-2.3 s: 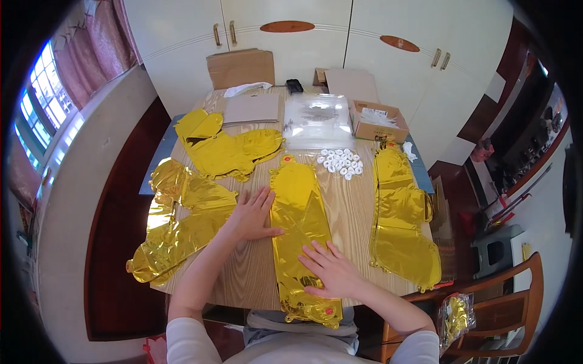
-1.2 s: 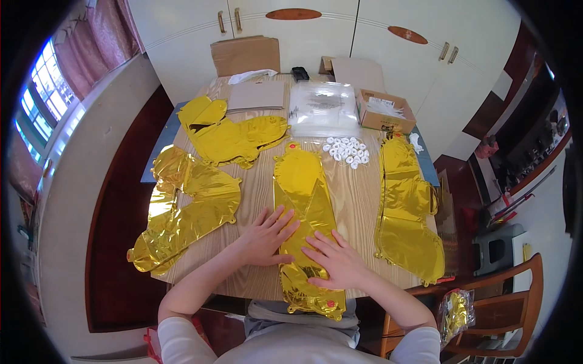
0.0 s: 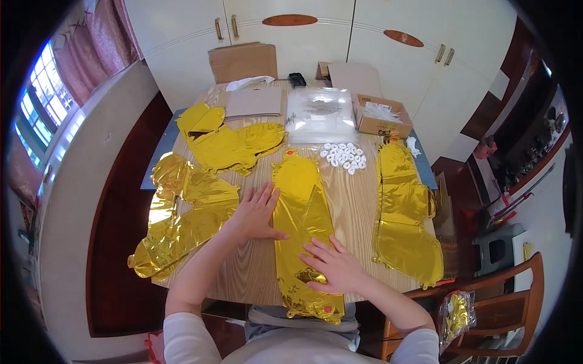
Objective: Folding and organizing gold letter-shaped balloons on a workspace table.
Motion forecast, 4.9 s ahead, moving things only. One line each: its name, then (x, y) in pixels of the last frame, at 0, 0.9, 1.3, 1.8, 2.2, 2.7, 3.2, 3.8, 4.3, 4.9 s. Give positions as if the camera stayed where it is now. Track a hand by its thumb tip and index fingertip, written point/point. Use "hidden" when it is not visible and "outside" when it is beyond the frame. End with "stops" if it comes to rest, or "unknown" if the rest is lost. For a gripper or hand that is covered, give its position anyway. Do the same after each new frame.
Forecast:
grey cardboard backing sheet: (253, 102) (253, 102) (253, 102) (253, 102) (253, 102) (253, 102) (256, 100) (301, 146) (307, 210) (301, 216)
left hand: (285, 237)/(274, 189) (287, 229)/(272, 185) (296, 233)/(283, 195) (296, 237)/(285, 200) (287, 214)/(280, 185) (279, 109)/(272, 108) (275, 107)/(271, 107) (299, 188)/(298, 191) (283, 228)/(289, 204) (284, 240)/(287, 223)
right hand: (309, 284)/(304, 256) (293, 299)/(277, 285) (318, 217)/(317, 196) (318, 220)/(318, 197) (318, 220)/(321, 194) (316, 224)/(322, 196) (313, 227)/(321, 197) (331, 189)/(328, 176) (329, 208)/(334, 193) (320, 227)/(319, 209)

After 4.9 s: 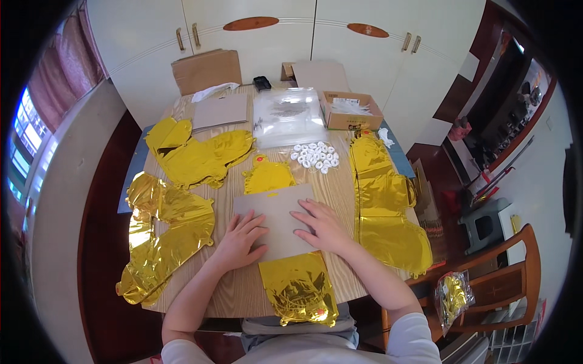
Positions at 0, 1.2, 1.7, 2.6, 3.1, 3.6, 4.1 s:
gold foil letter balloon: (293, 273) (293, 273) (293, 273) (281, 224) (279, 222) (280, 243) (282, 270)
grey cardboard backing sheet: (277, 223) (276, 223) (278, 222) (248, 210) (246, 209) (276, 243) (283, 270)
left hand: (264, 249)/(265, 231) (267, 252)/(292, 251) (261, 247)/(293, 254) (274, 247)/(289, 232) (253, 242)/(267, 234) (254, 269)/(270, 262) (258, 305)/(255, 292)
right hand: (298, 231)/(295, 213) (298, 232)/(293, 219) (338, 304)/(313, 282) (308, 231)/(307, 228) (308, 242)/(315, 232) (312, 265)/(318, 259) (316, 290)/(318, 278)

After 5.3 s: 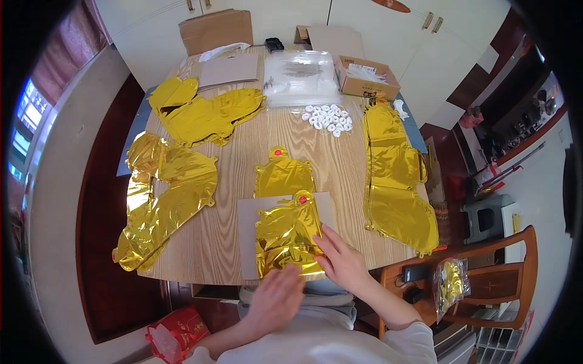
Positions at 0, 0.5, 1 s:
left hand: (298, 292)/(292, 275) (308, 301)/(310, 266) (308, 303)/(308, 265)
right hand: (317, 260)/(316, 237) (321, 259)/(314, 244) (316, 270)/(313, 252)

